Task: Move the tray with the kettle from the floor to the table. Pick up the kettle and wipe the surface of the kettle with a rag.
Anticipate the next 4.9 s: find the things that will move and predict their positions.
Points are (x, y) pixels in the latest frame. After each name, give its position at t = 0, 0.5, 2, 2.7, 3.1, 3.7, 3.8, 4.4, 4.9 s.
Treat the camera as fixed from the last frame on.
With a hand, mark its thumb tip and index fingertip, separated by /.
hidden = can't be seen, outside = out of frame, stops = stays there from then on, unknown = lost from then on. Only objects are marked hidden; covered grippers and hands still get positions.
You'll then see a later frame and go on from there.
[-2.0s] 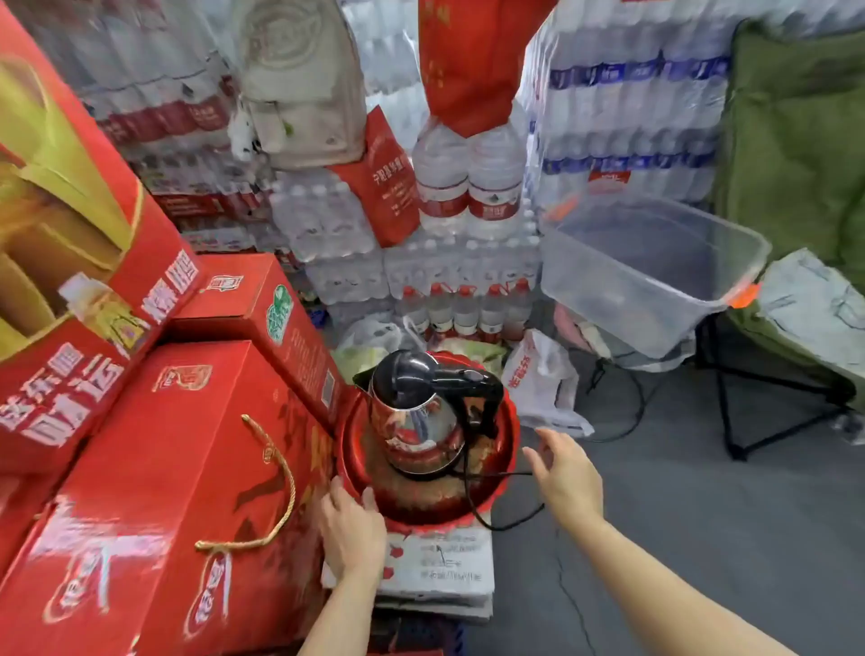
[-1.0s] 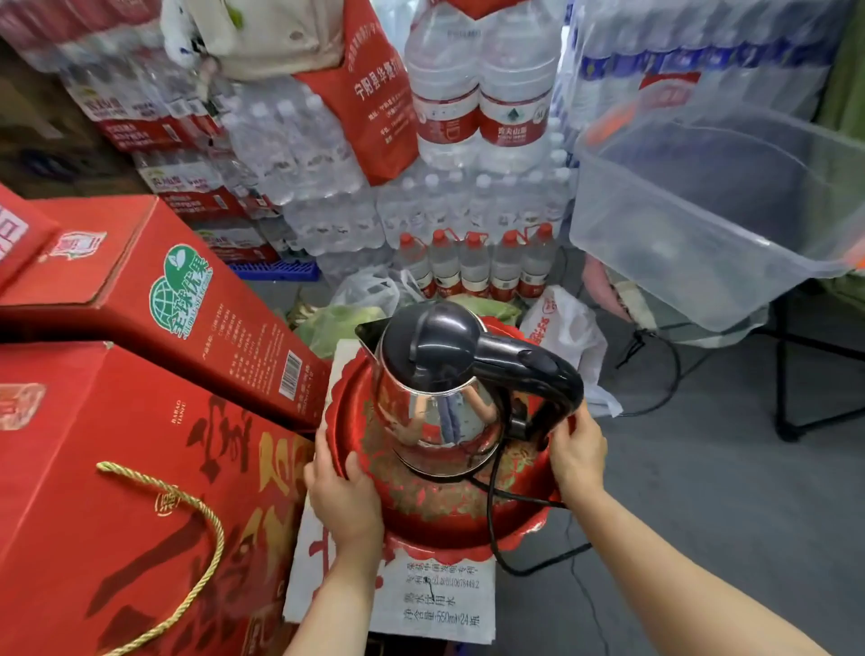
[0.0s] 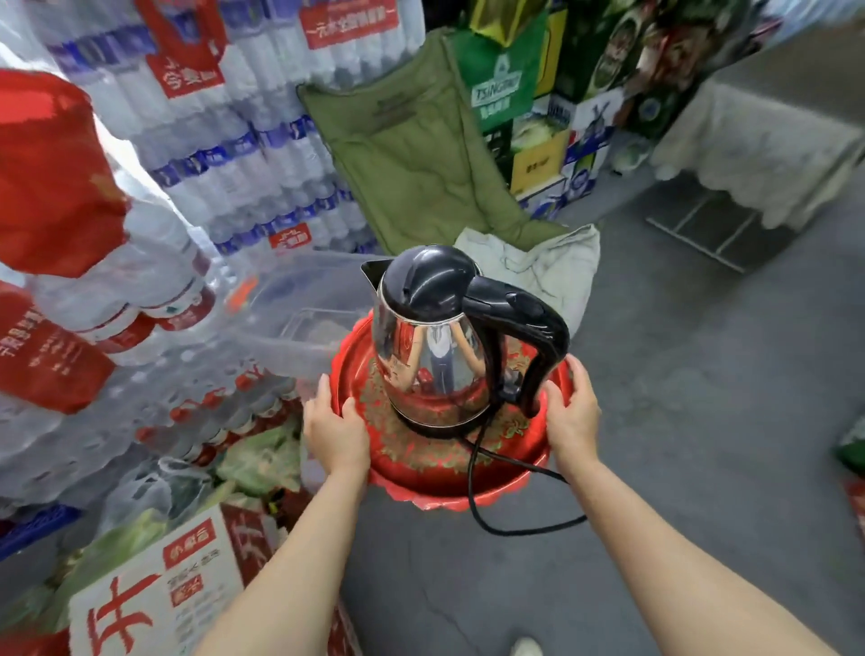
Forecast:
round red tray: (447, 406) (618, 293) outside outside (856, 57) (814, 73) (811, 74) (824, 62) (826, 61)
steel electric kettle with black handle: (437, 341) (629, 225) outside outside outside (821, 39) (817, 42) (830, 30) outside
black kettle base with power cord: (443, 422) (611, 310) outside outside (854, 62) (813, 80) (809, 81) (821, 69) hidden
left hand: (351, 403)/(325, 379) (527, 271)/(505, 248) (857, 47)/(850, 36) (840, 30)/(825, 20) (809, 41)/(795, 34) (774, 59)/(762, 51) (770, 59)/(760, 51) (796, 36)/(779, 38) outside
right hand: (549, 383)/(564, 355) (730, 298)/(753, 279) outside outside outside outside outside outside outside

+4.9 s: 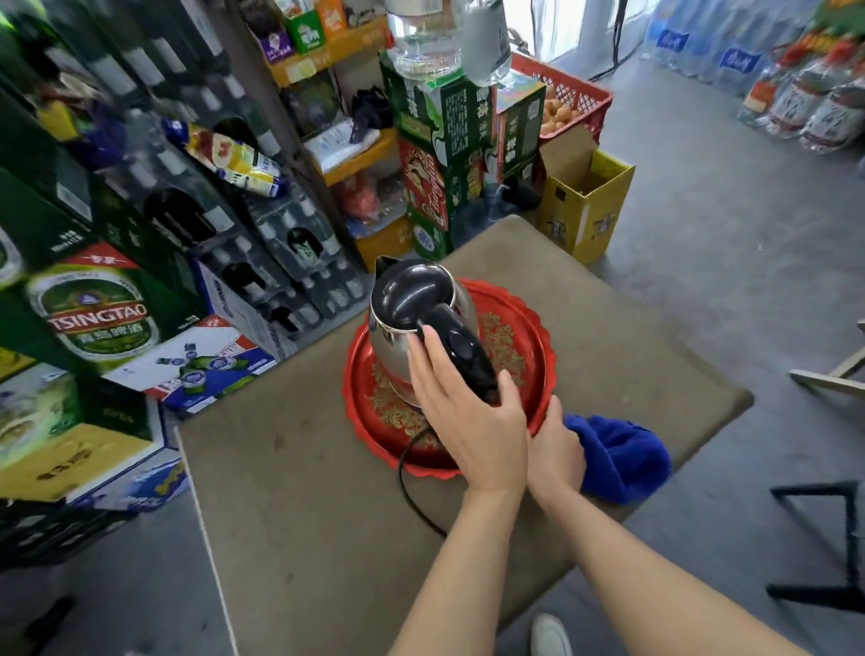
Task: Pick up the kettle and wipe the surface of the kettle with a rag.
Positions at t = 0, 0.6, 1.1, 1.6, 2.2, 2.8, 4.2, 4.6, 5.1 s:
steel electric kettle with black handle: (422, 329) (422, 337) (414, 325) (383, 351) (313, 384) (153, 349) outside outside outside
blue rag: (619, 459) (619, 459) (619, 459) (604, 452) (327, 253) (163, 165) outside outside outside
left hand: (512, 367)/(428, 326) (413, 383)/(382, 357) (385, 295)/(347, 270) (263, 285)/(227, 245) (183, 243)/(118, 191) outside outside outside unknown
right hand: (522, 412)/(548, 395) (454, 349)/(476, 305) (453, 330)/(478, 282) (598, 519)/(599, 475) (313, 267)/(292, 168) (213, 188)/(170, 44) outside outside outside

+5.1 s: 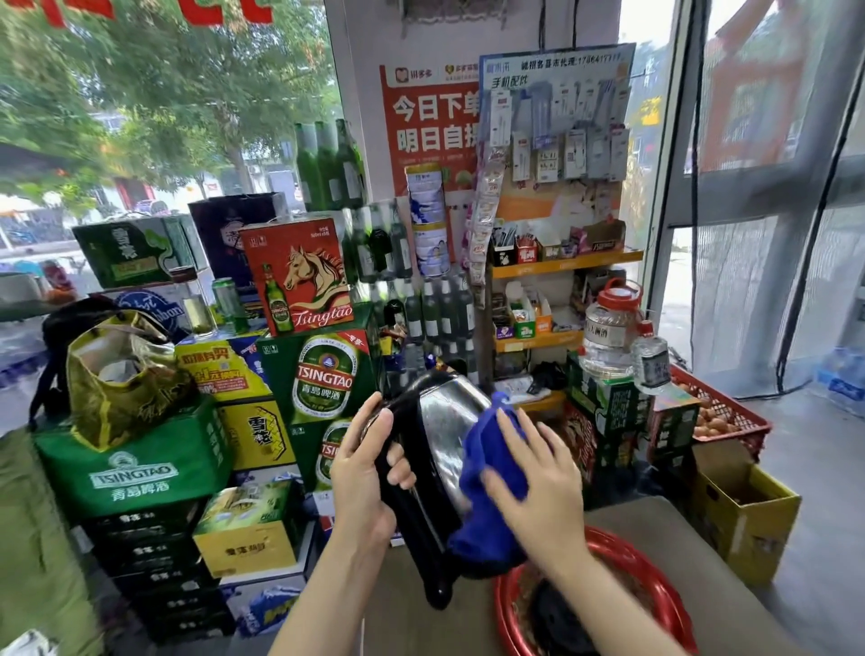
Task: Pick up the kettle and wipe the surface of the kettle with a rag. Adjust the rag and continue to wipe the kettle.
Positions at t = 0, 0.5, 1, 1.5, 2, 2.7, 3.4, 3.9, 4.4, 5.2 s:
steel electric kettle with black handle: (450, 473) (470, 466) (476, 464) (480, 466) (481, 472) (507, 479) (473, 504) (401, 518) (392, 545) (391, 655)
blue rag: (492, 484) (508, 446) (483, 431) (470, 399) (477, 417) (512, 426) (498, 469) (445, 574) outside outside
left hand: (395, 414)/(388, 390) (399, 412)/(389, 379) (401, 411)/(393, 379) (392, 415)/(386, 376) (425, 413)/(407, 380) (424, 434)/(412, 398) (398, 468)/(381, 439) (407, 512)/(384, 486) (467, 583)/(436, 549) (477, 654)/(483, 637)
right hand: (479, 475)/(493, 417) (498, 413)/(494, 396) (444, 454)/(449, 400) (469, 364)/(468, 346) (456, 391)/(464, 364) (496, 393)/(484, 406) (479, 432)/(476, 452) (465, 568)/(468, 542) outside/(500, 627) outside/(473, 631)

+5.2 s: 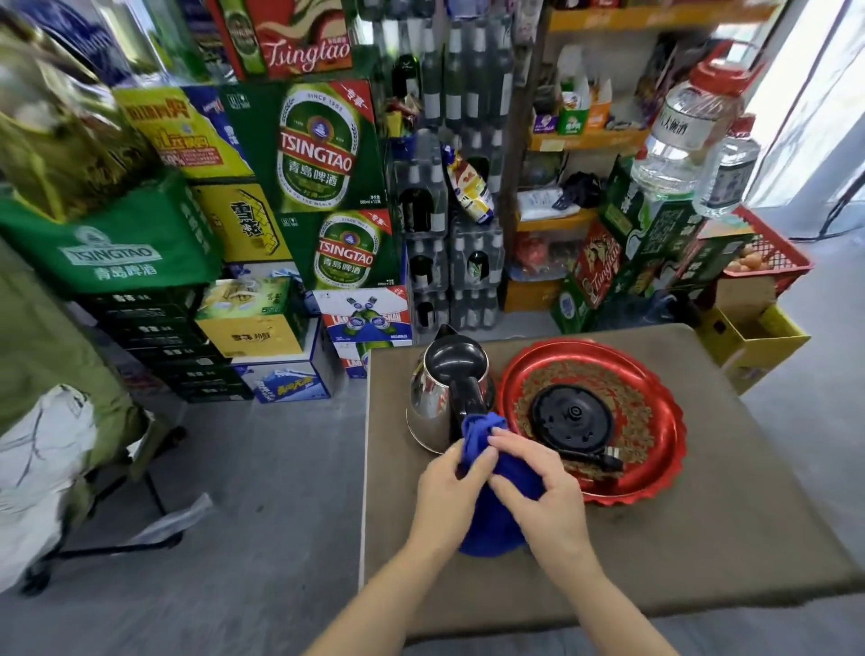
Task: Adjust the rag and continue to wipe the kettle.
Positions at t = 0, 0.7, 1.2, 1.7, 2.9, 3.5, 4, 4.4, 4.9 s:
steel electric kettle with black handle: (449, 390) (449, 390) (449, 390) (449, 390) (449, 390) (449, 390) (449, 390) (449, 390) (420, 335)
blue rag: (496, 487) (405, 407) (333, 374) (212, 409) (343, 389) (312, 423) (326, 453) (362, 434) (401, 321)
left hand: (493, 454)/(501, 440) (339, 355)/(356, 366) (307, 321)/(291, 300) (183, 335)/(200, 329) (237, 380)/(245, 344) (267, 364)/(305, 361) (297, 420)/(329, 415) (349, 402)/(367, 408) (442, 328)/(419, 286)
right hand: (490, 476)/(493, 435) (440, 445)/(437, 393) (373, 364)/(370, 332) (329, 306)/(303, 312) (421, 401)/(420, 316) (337, 360)/(314, 364) (404, 438)/(420, 400) (446, 440)/(491, 397) (460, 312)/(479, 292)

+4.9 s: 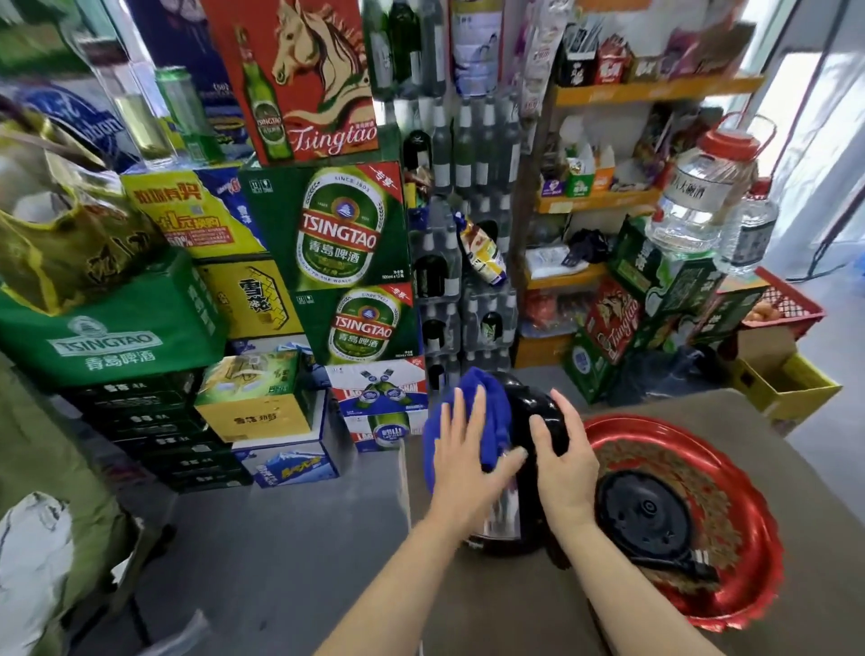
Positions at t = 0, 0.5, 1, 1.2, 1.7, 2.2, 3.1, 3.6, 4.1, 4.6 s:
steel electric kettle with black handle: (507, 460) (370, 255) (550, 302) (557, 334) (465, 332) (354, 270) (387, 329) hidden hidden hidden
blue rag: (466, 430) (456, 392) (557, 351) (586, 323) (514, 325) (396, 294) (485, 283) (583, 368) (605, 362) (589, 391)
left hand: (519, 440)/(482, 385) (508, 446)/(522, 376) (635, 401)/(627, 296) (677, 378)/(712, 270) (584, 345)/(562, 241) (431, 302)/(415, 220) (572, 345)/(608, 243) (675, 397)/(680, 262) (707, 392)/(683, 246) (718, 442)/(728, 297)
right hand: (535, 416)/(550, 390) (560, 322)/(577, 304) (757, 295)/(794, 278) (782, 316)/(817, 297) (728, 321)/(746, 296) (647, 255)/(647, 249) (643, 207)/(657, 181) (819, 306)/(814, 266) outside (864, 329)/(807, 276)

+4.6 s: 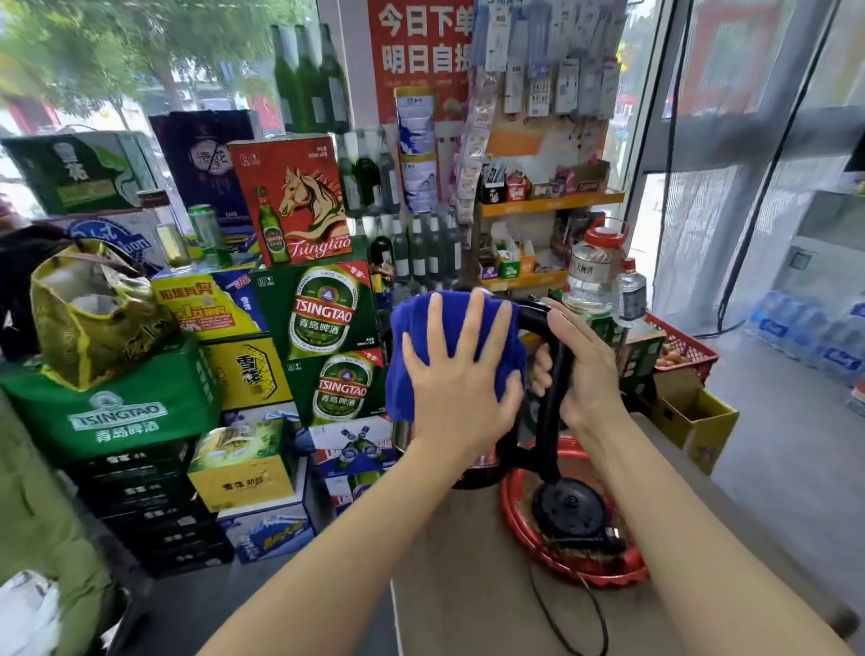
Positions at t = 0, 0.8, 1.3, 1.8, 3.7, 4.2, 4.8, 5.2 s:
steel electric kettle with black handle: (466, 395) (487, 402) (478, 400) (438, 381) (466, 466) (471, 480) (478, 497) (472, 502)
blue rag: (453, 356) (469, 365) (405, 359) hidden (433, 609) (484, 599) (546, 586) (500, 539)
left hand: (511, 373)/(500, 308) (521, 377)/(508, 312) (397, 326)/(403, 314) (408, 365)/(424, 386) (421, 565)/(432, 584) unknown
right hand: (544, 315)/(536, 299) (572, 322)/(560, 306) (520, 346)/(523, 307) (500, 307)/(509, 278) (479, 455)/(492, 436) unknown

